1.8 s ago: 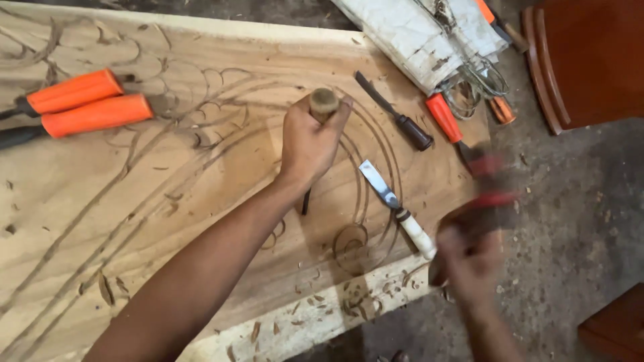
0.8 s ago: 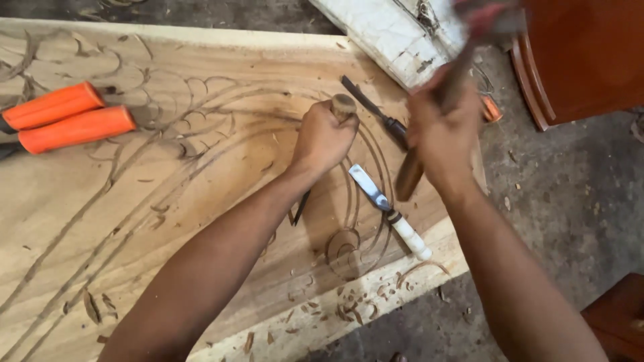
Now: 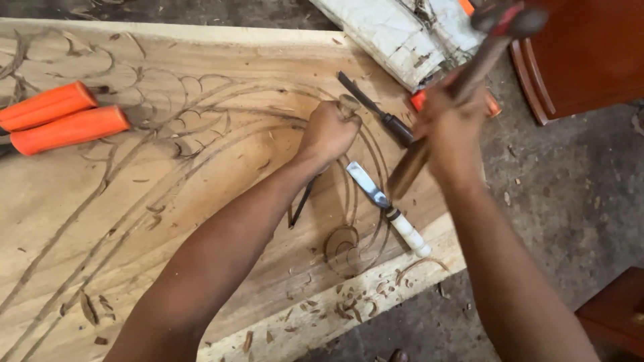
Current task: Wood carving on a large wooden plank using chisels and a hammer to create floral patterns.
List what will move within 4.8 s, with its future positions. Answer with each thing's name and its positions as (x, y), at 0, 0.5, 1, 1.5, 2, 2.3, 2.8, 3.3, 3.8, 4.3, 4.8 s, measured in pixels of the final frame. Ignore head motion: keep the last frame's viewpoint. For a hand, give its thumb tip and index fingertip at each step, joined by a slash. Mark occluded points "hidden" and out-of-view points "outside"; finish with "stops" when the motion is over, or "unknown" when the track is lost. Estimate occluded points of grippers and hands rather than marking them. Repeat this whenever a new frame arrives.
red and black ball-peen hammer with wooden handle: (463, 88) (393, 132) (426, 138) (481, 146) (499, 160) (489, 166) (500, 176) (427, 196) (423, 205) (469, 203) (489, 204)
narrow chisel with wooden handle: (322, 161) (327, 166) (331, 172) (333, 180) (339, 191) (339, 189) (341, 197) (342, 195) (340, 202) (339, 208) (336, 212)
left hand: (356, 116)/(351, 124) (366, 130)/(361, 136) (371, 143)/(367, 149) (380, 152)/(375, 158) (387, 163)/(381, 171) (388, 168)/(384, 173) (385, 173)/(381, 177) (380, 175)/(380, 180) (380, 184)/(384, 187) (381, 191)/(385, 190) (374, 195)/(374, 199)
right hand: (427, 95)/(435, 90) (414, 136)/(409, 128) (424, 152)/(427, 143) (452, 144)/(459, 140) (467, 150)/(478, 151) (462, 169)/(471, 164) (468, 169)/(473, 173) (442, 180)/(437, 177) (415, 210)/(417, 206) (444, 203)/(452, 200) (446, 199)/(456, 196)

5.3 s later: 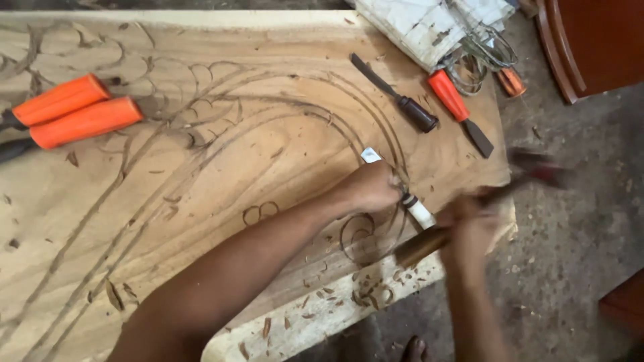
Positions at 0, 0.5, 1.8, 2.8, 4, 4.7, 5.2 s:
red and black ball-peen hammer with wooden handle: (478, 204) (421, 218) (425, 236) (500, 225) (481, 242) (417, 255) (410, 259)
narrow chisel with wooden handle: (354, 203) (355, 205) (355, 205) (348, 210) (348, 220) (343, 228) (293, 199)
left hand: (394, 192)/(395, 192) (389, 195)/(389, 195) (383, 199)/(393, 195) (379, 205)/(383, 205) (378, 220)/(377, 221) (376, 232)/(379, 233) (348, 186)/(344, 184)
right hand: (459, 199)/(468, 199) (437, 218)/(436, 223) (414, 236)/(418, 222) (455, 219)/(462, 222) (451, 238)/(457, 237) (401, 258)/(408, 255) (391, 257)/(401, 258)

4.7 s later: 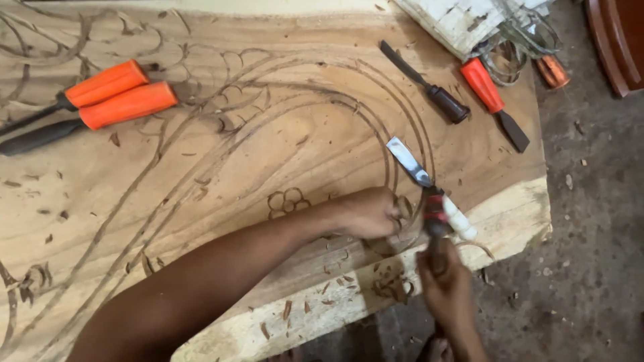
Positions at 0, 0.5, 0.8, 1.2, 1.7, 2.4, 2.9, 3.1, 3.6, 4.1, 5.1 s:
red and black ball-peen hammer with wooden handle: (438, 253) (430, 257) (407, 272) (402, 281) stops
narrow chisel with wooden handle: (360, 221) (309, 187) (207, 178) (152, 191) (139, 189) stops
wide chisel with white handle: (432, 190) (432, 190) (432, 190) (431, 195) (294, 315) (263, 312) (259, 300) (287, 290) (279, 291) (290, 281) (333, 278)
left hand: (395, 229)/(399, 230) (367, 180)/(363, 178) (286, 160)/(278, 155) (220, 201)/(231, 169) (283, 308)/(286, 306) (265, 295)/(265, 295) (272, 272)/(269, 275) (298, 268)/(300, 267) (284, 267)/(282, 271) (300, 252)/(300, 254) (332, 246)/(329, 259)
right hand: (421, 256)/(428, 254) (410, 255)/(421, 256) (399, 266)/(413, 254) (433, 214)/(448, 188) (308, 321)/(305, 304) (257, 335)/(265, 310) (248, 318)/(259, 297) (273, 313)/(288, 294) (265, 322)/(274, 296) (285, 310)/(297, 285) (332, 299)/(332, 276)

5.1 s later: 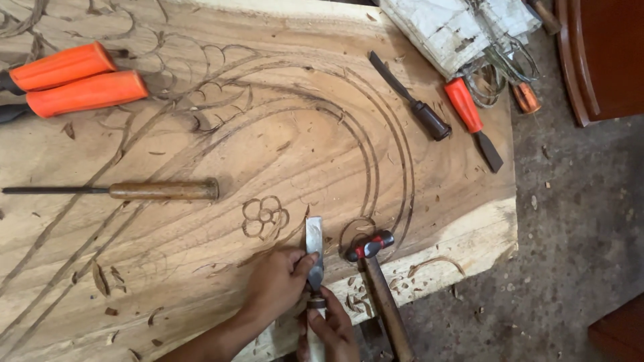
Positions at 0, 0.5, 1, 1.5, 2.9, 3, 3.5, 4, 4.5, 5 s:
narrow chisel with wooden handle: (113, 190) (113, 190) (113, 190) (113, 190) (113, 190) (113, 190) (94, 195) (151, 190) (264, 159) (326, 137)
wide chisel with white handle: (316, 292) (353, 277) (322, 288) (238, 337) (269, 313) (287, 302) (419, 207) (427, 208) stops
left hand: (315, 258)/(310, 270) (299, 265)/(299, 248) (246, 281)/(244, 272) (237, 308)/(232, 309) (270, 282)/(268, 286) (281, 278)/(282, 281) (183, 206)/(169, 169) (204, 177)/(187, 163) (270, 125)/(265, 129) (348, 100)/(338, 116)
right hand: (311, 313)/(310, 288) (343, 292)/(345, 265) (306, 305)/(313, 279) (237, 350)/(245, 328) (265, 335)/(269, 308) (278, 326)/(284, 298) (408, 224)/(417, 201) (274, 275)/(272, 262) (368, 283)/(383, 265) (365, 288)/(382, 271)

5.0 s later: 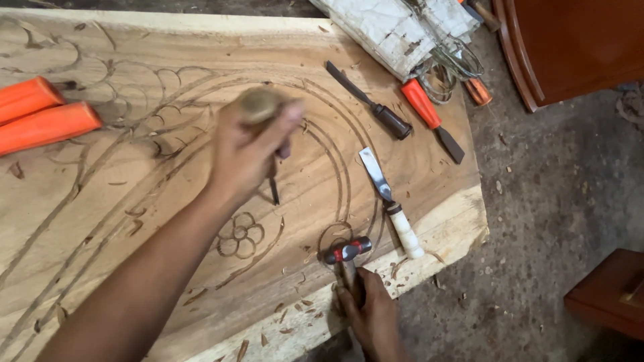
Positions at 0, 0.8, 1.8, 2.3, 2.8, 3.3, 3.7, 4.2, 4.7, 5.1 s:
red and black ball-peen hammer with wooden handle: (360, 300) (356, 296) (356, 296) (489, 284) (449, 236) (479, 216) (453, 183) (451, 151) (501, 104) (432, 91)
narrow chisel with wooden handle: (267, 146) (368, 179) (378, 200) (380, 212) (376, 200) (373, 184) (364, 170) (350, 154) (333, 142) (317, 132)
left hand: (293, 109)/(287, 125) (425, 194)/(393, 189) (428, 231)/(403, 225) (422, 241)/(411, 235) (413, 216)/(402, 212) (412, 187)/(404, 183) (404, 165)/(395, 164) (385, 141)/(376, 141) (387, 118)/(378, 125) (361, 107)/(356, 114)
right hand: (344, 288)/(359, 269) (340, 287)/(356, 271) (341, 287)/(355, 270) (467, 272)/(466, 263) (432, 229)/(439, 230) (439, 206)/(446, 206) (435, 181)/(442, 179) (421, 154)/(431, 154) (470, 102)/(485, 87) (409, 107)/(411, 103)

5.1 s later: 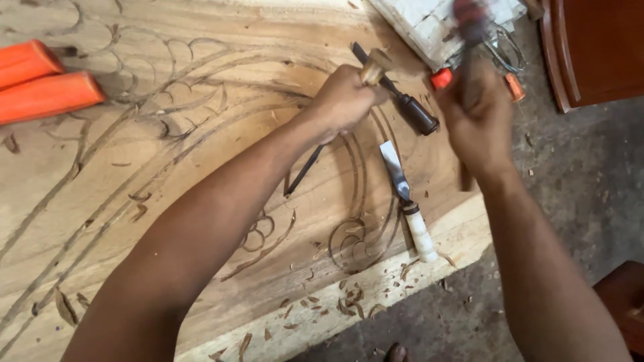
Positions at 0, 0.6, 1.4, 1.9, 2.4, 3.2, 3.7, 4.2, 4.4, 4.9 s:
red and black ball-peen hammer with wooden handle: (470, 88) (409, 43) (295, 54) (252, 51) (208, 91) (195, 206) (136, 273) (176, 289) (156, 307) (234, 292)
narrow chisel with wooden handle: (334, 123) (299, 119) (255, 135) (230, 155) (216, 172) (210, 228) (234, 234) (247, 238) (256, 235) (267, 241)
left hand: (387, 99)/(380, 106) (334, 73)/(325, 86) (263, 69)/(259, 94) (226, 90)/(224, 114) (215, 127)/(215, 148) (193, 208)/(188, 200) (186, 234)/(201, 209) (237, 248)/(246, 243) (261, 278)/(268, 270) (277, 291)/(281, 283)
right hand: (440, 103)/(443, 100) (400, 73)/(402, 70) (312, 40)/(296, 2) (286, 69)/(263, 43) (255, 102)/(230, 86) (159, 199)/(148, 205) (131, 259)/(136, 257) (149, 321)/(137, 319) (138, 340)/(134, 333) (220, 310)/(210, 294)

